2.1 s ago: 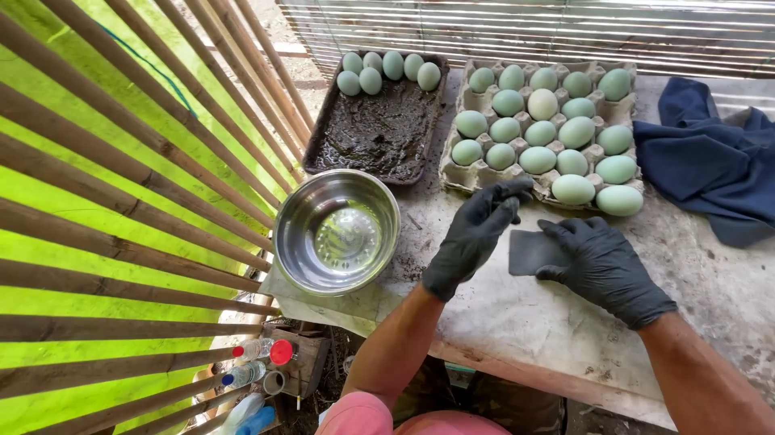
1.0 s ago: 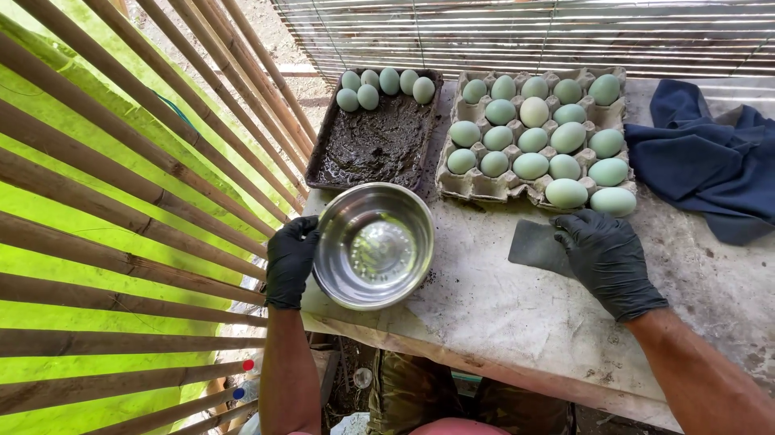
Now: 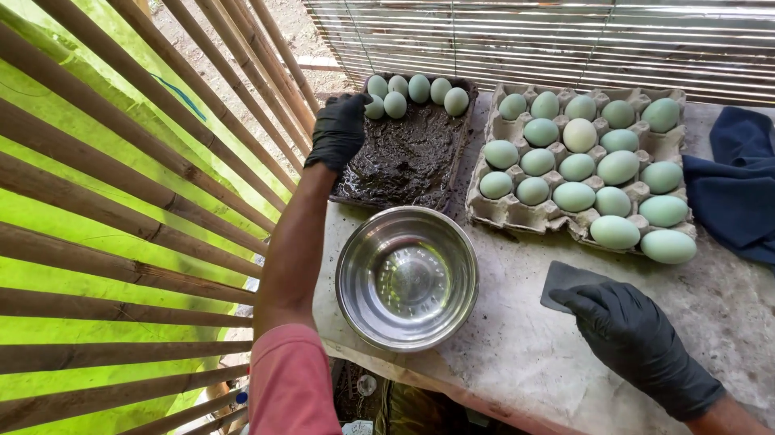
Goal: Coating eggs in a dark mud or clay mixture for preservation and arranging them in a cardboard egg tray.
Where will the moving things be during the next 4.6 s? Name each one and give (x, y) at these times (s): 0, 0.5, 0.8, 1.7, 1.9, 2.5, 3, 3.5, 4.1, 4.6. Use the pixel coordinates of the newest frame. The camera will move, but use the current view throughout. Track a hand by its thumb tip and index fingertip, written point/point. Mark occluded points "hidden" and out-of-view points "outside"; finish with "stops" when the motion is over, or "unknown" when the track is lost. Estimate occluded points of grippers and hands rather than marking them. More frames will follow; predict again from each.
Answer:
duck egg: (395, 105) (395, 105) (397, 113) (400, 122) (399, 122) (390, 139) (391, 145) (395, 148) (398, 148) (403, 152)
left hand: (355, 109)/(372, 98) (383, 104)/(394, 85) (382, 104)/(393, 100) (397, 115)/(412, 106) (392, 120)/(409, 107) (382, 131)/(391, 120) (389, 135)/(390, 128) (386, 137)/(396, 131) (400, 148)/(383, 146) (406, 130)/(384, 152)
right hand: (589, 313)/(555, 295) (570, 331)/(556, 301) (565, 331)/(555, 301) (558, 331)/(548, 299) (556, 326)/(547, 298) (554, 321)/(543, 297) stops

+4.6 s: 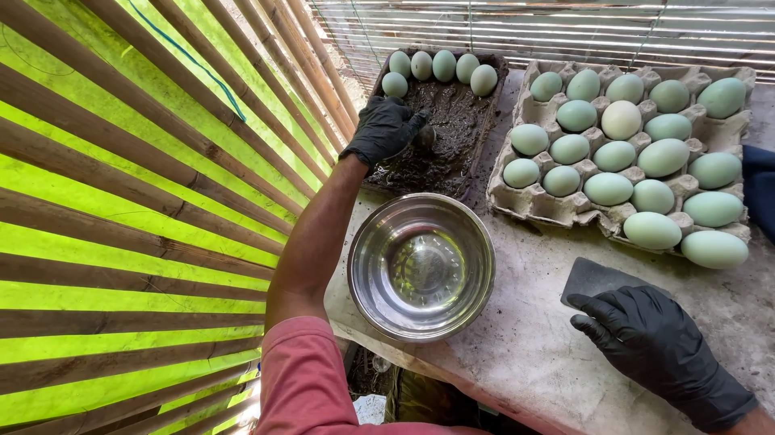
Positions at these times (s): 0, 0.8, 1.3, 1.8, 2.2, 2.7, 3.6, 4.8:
duck egg: (423, 135) (423, 128) (426, 125) (443, 125) (429, 127) (429, 124) (408, 133) (413, 120)
left hand: (428, 112)/(404, 135) (408, 118)/(397, 88) (419, 130)/(412, 118) (455, 108)/(449, 77) (414, 111)/(430, 101) (438, 116)/(440, 88) (388, 131)/(405, 119) (405, 113)/(412, 98)

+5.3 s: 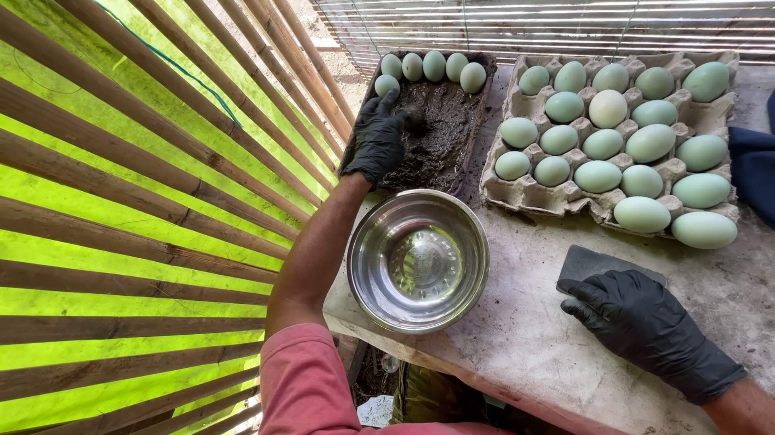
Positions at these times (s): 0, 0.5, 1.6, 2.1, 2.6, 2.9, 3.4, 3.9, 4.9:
duck egg: (412, 121) (419, 120) (426, 119) (432, 124) (427, 135) (429, 135) (426, 138) (426, 138) (423, 105)
left hand: (397, 132)/(415, 112) (395, 126)/(420, 120) (440, 122)/(436, 111) (443, 110)/(426, 117) (444, 134)/(420, 116) (434, 132)/(416, 135) (427, 145)/(419, 131) (431, 149)/(413, 136) (432, 111)/(411, 108)

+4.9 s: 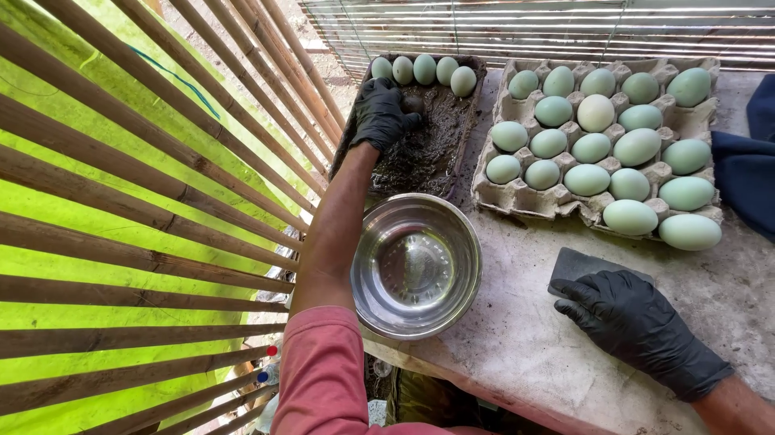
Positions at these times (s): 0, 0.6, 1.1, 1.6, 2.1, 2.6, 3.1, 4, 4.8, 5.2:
left hand: (422, 113)/(401, 110) (430, 97)/(407, 104) (419, 108)/(400, 116) (413, 93)/(406, 99) (410, 110)/(397, 112) (412, 112)/(398, 113) (414, 101)/(400, 103) (424, 111)/(412, 112) stops

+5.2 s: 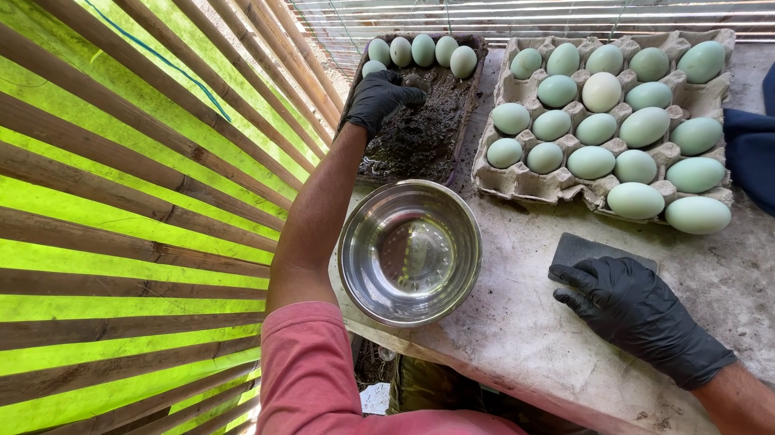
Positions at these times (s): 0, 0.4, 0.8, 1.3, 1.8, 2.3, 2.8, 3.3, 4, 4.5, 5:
duck egg: (414, 88) (413, 83) (409, 84) (403, 83) (404, 79) (404, 80) (402, 106) (407, 113) (415, 112) (403, 102) (392, 114)
left hand: (424, 96)/(410, 99) (424, 90)/(415, 78) (419, 92)/(413, 81) (414, 90)/(400, 84) (414, 83)/(403, 71) (414, 86)/(394, 78) (411, 98)/(392, 111) (402, 92)/(386, 98) (419, 113)/(416, 104) (412, 107)/(391, 107) (401, 105)/(381, 91)

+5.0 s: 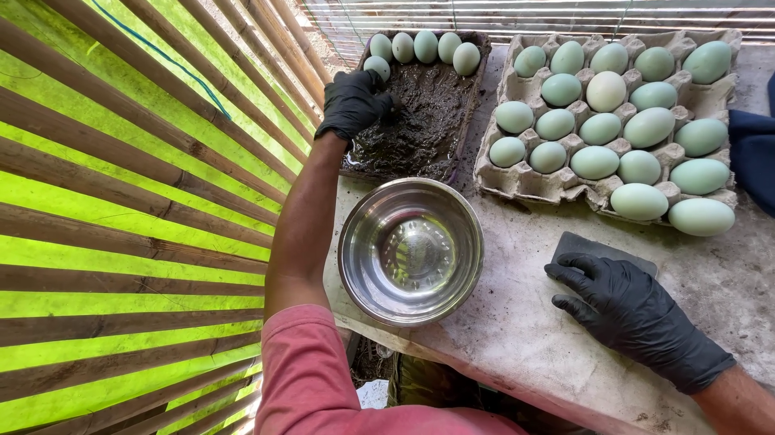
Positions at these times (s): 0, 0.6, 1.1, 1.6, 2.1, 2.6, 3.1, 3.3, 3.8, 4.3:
left hand: (399, 100)/(379, 85) (396, 98)/(386, 101) (409, 112)/(391, 109) (402, 95)/(384, 99) (395, 91)/(380, 96) (400, 92)/(381, 89) (385, 90)/(385, 113) (391, 105)/(401, 91) (384, 108)/(394, 92) (393, 86)/(378, 114)

